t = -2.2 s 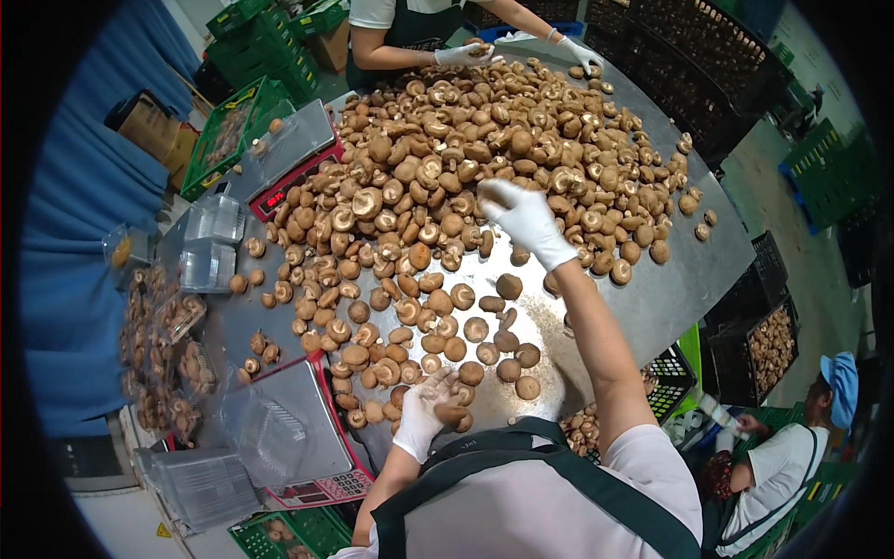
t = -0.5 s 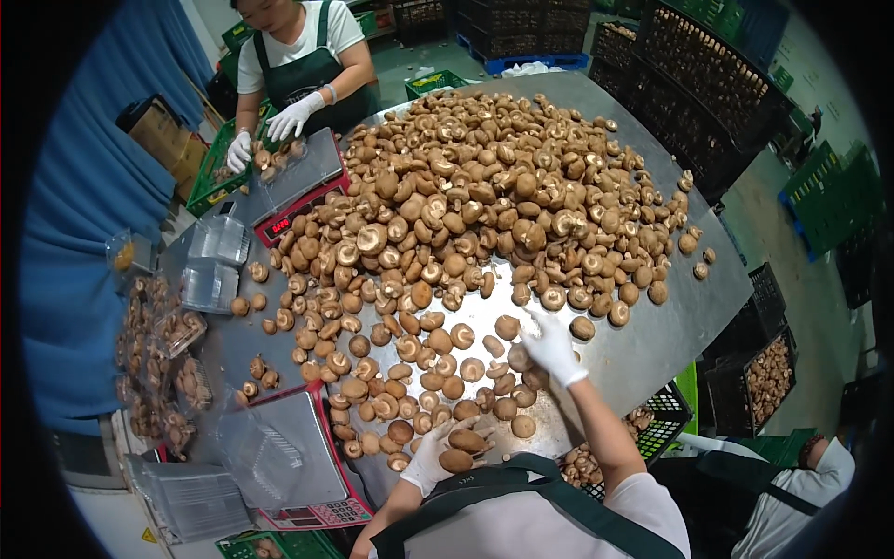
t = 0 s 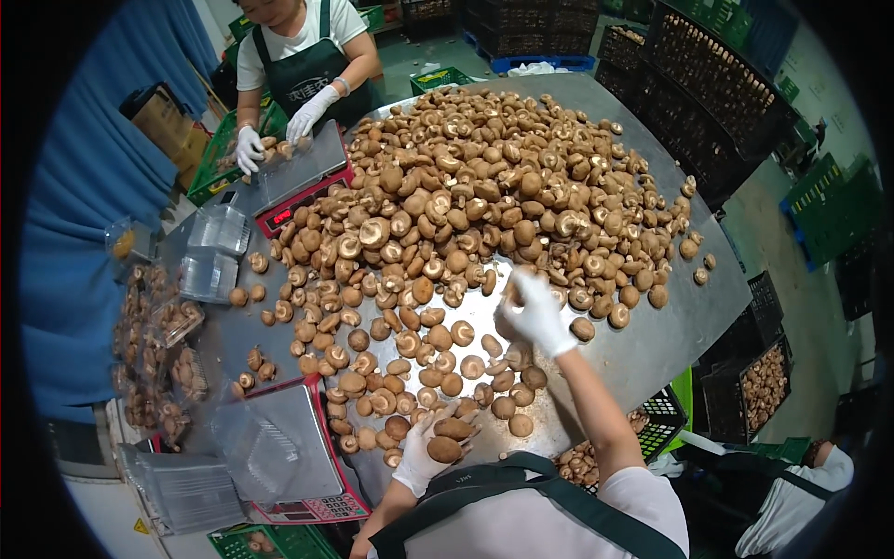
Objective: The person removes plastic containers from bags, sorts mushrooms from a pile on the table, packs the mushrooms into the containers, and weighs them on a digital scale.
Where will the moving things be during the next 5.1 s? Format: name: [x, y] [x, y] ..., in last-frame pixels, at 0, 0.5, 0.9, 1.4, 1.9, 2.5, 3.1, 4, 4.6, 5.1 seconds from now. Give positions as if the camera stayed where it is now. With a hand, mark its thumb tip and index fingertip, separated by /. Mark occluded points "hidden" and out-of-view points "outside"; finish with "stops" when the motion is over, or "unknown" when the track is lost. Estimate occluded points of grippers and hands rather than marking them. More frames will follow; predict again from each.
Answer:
left hand: [427, 413]/[458, 404] [430, 406]/[467, 403] [441, 402]/[474, 403] [434, 416]/[463, 420] [455, 410]/[473, 412] [432, 411]/[462, 407] [445, 405]/[467, 404] [425, 405]/[460, 407] stops
right hand: [508, 299]/[513, 291] [549, 301]/[556, 285] [491, 391]/[483, 378] [547, 270]/[552, 257] [479, 422]/[469, 388] [556, 261]/[556, 261] [479, 413]/[472, 401] [556, 252]/[551, 249] [547, 261]/[542, 263] [488, 395]/[476, 388]

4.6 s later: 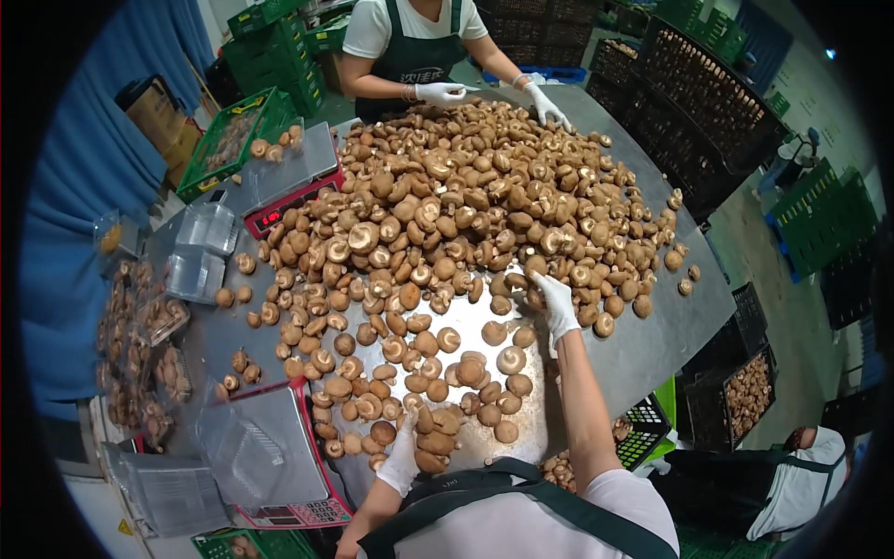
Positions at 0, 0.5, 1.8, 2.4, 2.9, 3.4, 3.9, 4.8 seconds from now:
handful of brown mushrooms: [436, 437] [430, 439] [261, 458] [244, 468] stops
handful of brown mushrooms: hidden hidden hidden hidden [367, 440] [387, 453] [385, 435] [384, 447]
left hand: [406, 408]/[443, 413] [408, 407]/[432, 411] [269, 469]/[236, 450] [308, 462]/[295, 445] [344, 427]/[370, 413] [363, 431]/[391, 424] [353, 419]/[383, 407] [353, 422]/[379, 414]
right hand: [532, 271]/[527, 273] [473, 403]/[461, 395] [338, 382]/[335, 363] [381, 343]/[384, 326] [364, 449]/[352, 428] [357, 359]/[359, 352] [377, 404]/[378, 399] [360, 309]/[359, 313]

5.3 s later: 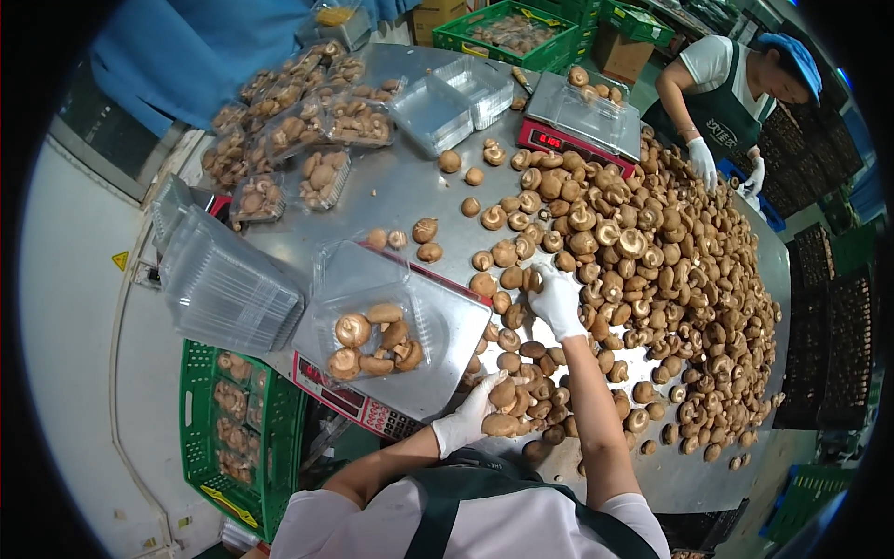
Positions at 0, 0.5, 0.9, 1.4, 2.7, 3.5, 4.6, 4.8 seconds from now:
clear plastic clamshell container: [376, 338] [376, 338] [376, 338] [376, 338] [376, 338] [376, 338] [398, 338] [400, 340]
handful of brown mushrooms: [374, 342] [374, 342] [374, 342] [374, 342] [374, 342] [374, 342] [396, 343] [398, 344]
handful of brown mushrooms: [504, 408] [500, 402] [462, 410] [364, 329] [381, 335] [381, 335] [388, 331] [389, 331]
left hand: [502, 371]/[530, 380] [496, 366]/[517, 371] [450, 370]/[477, 372] [409, 369]/[394, 323] [318, 334]/[299, 305] [307, 311]/[294, 289] [363, 383]/[351, 356] [360, 378]/[360, 372]
right hand: [530, 290]/[535, 271] [557, 308]/[543, 300] [540, 310]/[543, 299] [491, 262]/[508, 238] [449, 347]/[464, 301] [518, 343]/[506, 324] [471, 362]/[474, 348] [465, 366]/[464, 360]

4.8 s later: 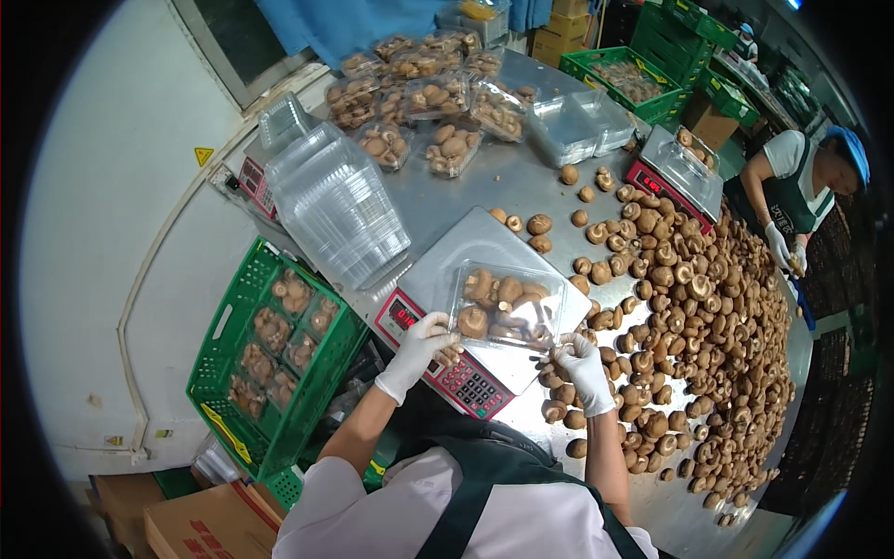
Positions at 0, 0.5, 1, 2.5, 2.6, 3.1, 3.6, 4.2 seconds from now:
clear plastic clamshell container: [507, 307] [523, 316] [515, 373] [542, 335] [552, 337] [559, 307] [555, 302] [410, 93]
handful of brown mushrooms: [506, 310] [521, 316] [512, 376] [541, 337] [550, 339] [558, 311] [554, 307] [410, 94]
handful of brown mushrooms: [503, 296] [519, 306] [511, 366] [541, 328] [551, 330] [560, 303] [556, 298] [410, 88]
left hand: [454, 334]/[453, 329] [466, 344]/[463, 338] [469, 328]/[478, 306] [506, 309]/[521, 313] [512, 307]/[529, 319] [507, 287]/[540, 303] [502, 285]/[536, 299] [471, 163]/[471, 158]
right hand: [554, 348]/[553, 343] [564, 364]/[570, 358] [585, 366]/[588, 366] [596, 374]/[590, 378] [615, 368]/[604, 373] [599, 376]/[592, 378] stops

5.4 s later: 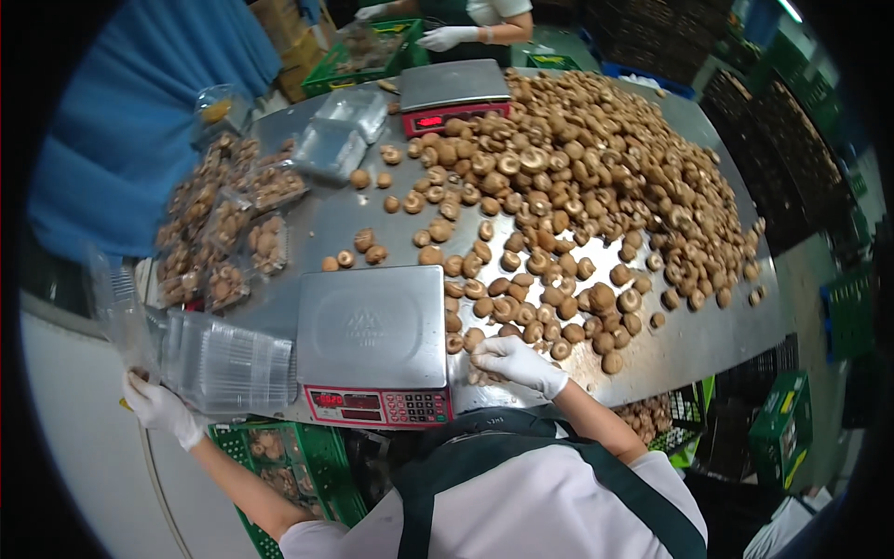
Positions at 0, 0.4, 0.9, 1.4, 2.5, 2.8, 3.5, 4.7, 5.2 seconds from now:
clear plastic clamshell container: [123, 314] [377, 348] [375, 341] stops
brown mushroom with pale stem: [479, 358] [405, 354] [347, 340] stops
handful of brown mushrooms: hidden hidden hidden hidden [503, 338] [494, 361] [514, 363] [503, 353] [506, 336]
left hand: [140, 367]/[134, 360] [382, 391]/[381, 383] [386, 383]/[380, 368] [505, 353]/[494, 326] [493, 334]/[498, 321] [484, 334]/[492, 338] [518, 338]/[524, 329] [498, 326]/[513, 323] [513, 325]/[503, 293]
right hand: [474, 359]/[473, 368] [402, 369]/[401, 357] [514, 332]/[514, 316] [549, 340]/[552, 332] [549, 311]/[548, 304] [510, 305]/[519, 281] [571, 271]/[572, 254] [477, 275]/[464, 259] [525, 316]/[511, 277]

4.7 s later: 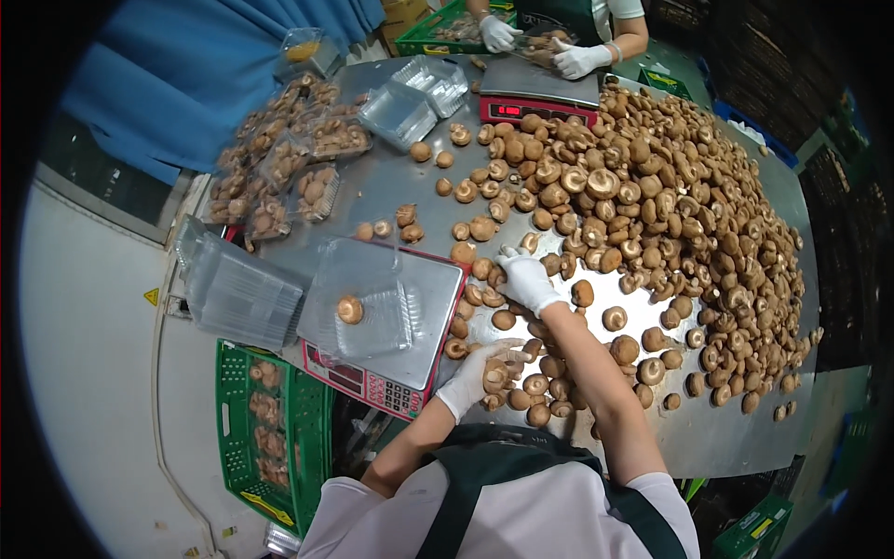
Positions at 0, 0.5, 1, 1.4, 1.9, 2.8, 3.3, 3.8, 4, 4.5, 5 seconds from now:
handful of brown mushrooms: [500, 372] [504, 359] [511, 354] [503, 353] [489, 340] [485, 341] [488, 347] [483, 347] [483, 345] [500, 347] [493, 338]
left hand: [504, 344]/[522, 344] [512, 351]/[519, 312] [529, 374]/[519, 308] [506, 340]/[514, 340] [499, 334]/[493, 316] [492, 345]/[484, 316] [489, 350]/[488, 319] [486, 351]/[484, 322] [489, 350]/[488, 321] [510, 337]/[508, 319] [496, 332]/[491, 317]
right hand: [503, 283]/[497, 262] [528, 346]/[529, 300] [562, 323]/[570, 284] [544, 350]/[543, 323] [604, 248]/[620, 229] [592, 238]/[622, 217] [529, 347]/[533, 326] [744, 247]/[738, 229] [788, 546]/[771, 558] [628, 263]/[634, 255] [589, 259]/[606, 240]

